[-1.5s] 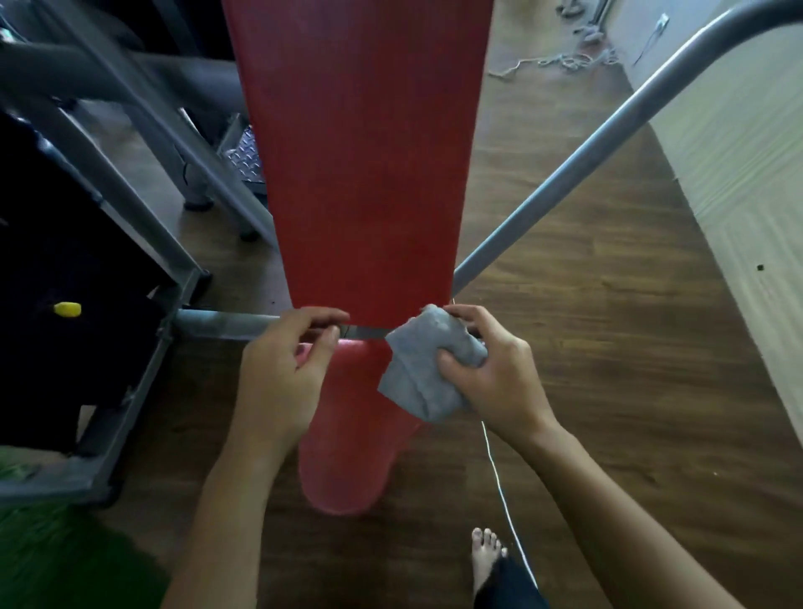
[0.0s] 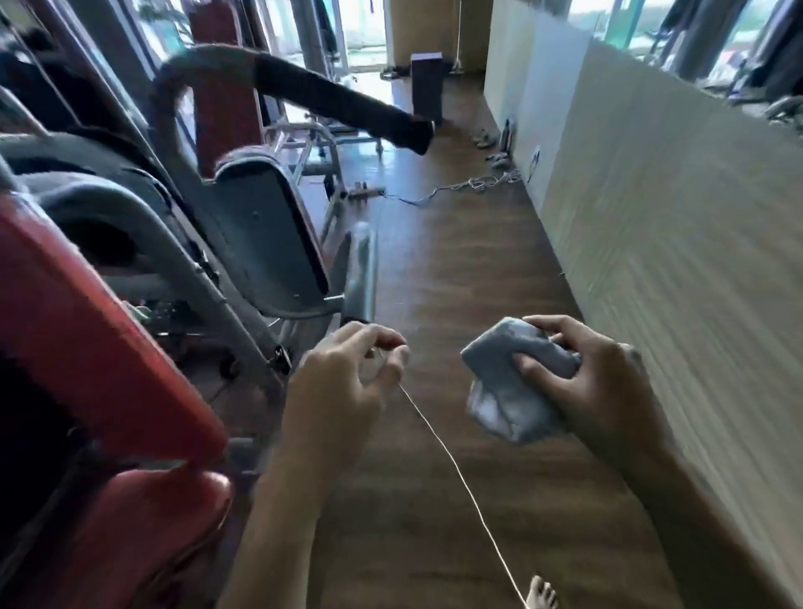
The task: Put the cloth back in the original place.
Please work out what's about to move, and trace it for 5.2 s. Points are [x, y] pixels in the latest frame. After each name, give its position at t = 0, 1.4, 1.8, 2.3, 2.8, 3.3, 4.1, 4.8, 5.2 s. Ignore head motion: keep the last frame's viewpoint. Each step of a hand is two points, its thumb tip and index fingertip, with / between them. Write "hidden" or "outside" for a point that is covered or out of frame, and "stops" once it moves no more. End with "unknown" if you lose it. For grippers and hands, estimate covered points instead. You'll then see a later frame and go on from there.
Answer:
light grey cloth: [517, 380] [458, 111] [517, 74] [497, 56] [472, 42] [457, 26] [440, 19] [435, 11] [427, 4]
left hand: [403, 348]/[407, 349] [405, 113]/[408, 112] [477, 64]/[478, 66] [465, 53]/[467, 54] [441, 45]/[443, 45] [434, 30]/[436, 29] [428, 20]/[428, 21] [426, 10]/[427, 12] [422, 6]/[422, 6]
right hand: [520, 368]/[518, 331] [457, 103]/[454, 92] [516, 67]/[515, 59] [496, 51]/[497, 44] [473, 37]/[474, 32] [457, 23]/[457, 18] [439, 17]/[439, 13] [434, 9]/[434, 5] [427, 2]/outside

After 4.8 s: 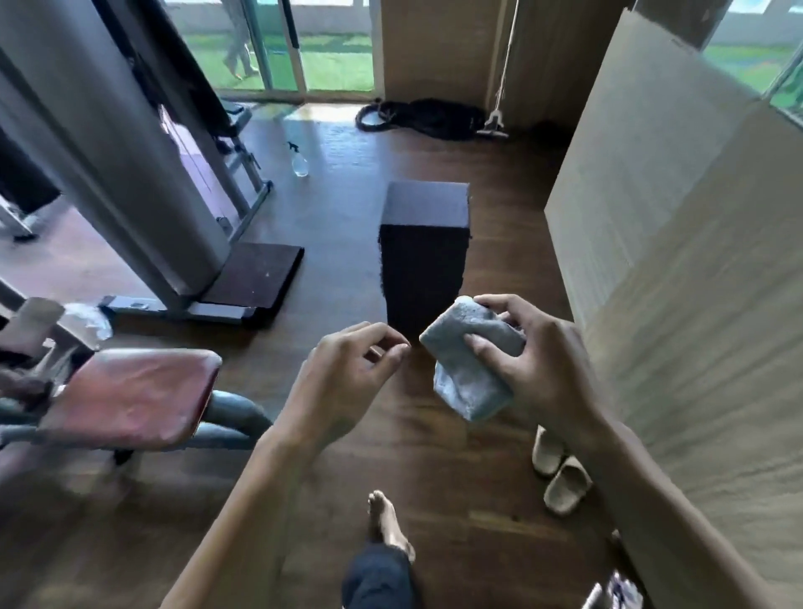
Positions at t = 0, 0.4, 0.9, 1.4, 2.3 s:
light grey cloth: [469, 358] [433, 175] [440, 125] [436, 114] [428, 215]
left hand: [407, 346]/[409, 346] [403, 177]/[405, 175] [446, 137]/[440, 131] [424, 104]/[423, 111] [408, 212]/[407, 207]
right hand: [466, 342]/[471, 304] [431, 162]/[438, 142] [441, 115]/[443, 112] [447, 106]/[448, 112] [451, 213]/[454, 210]

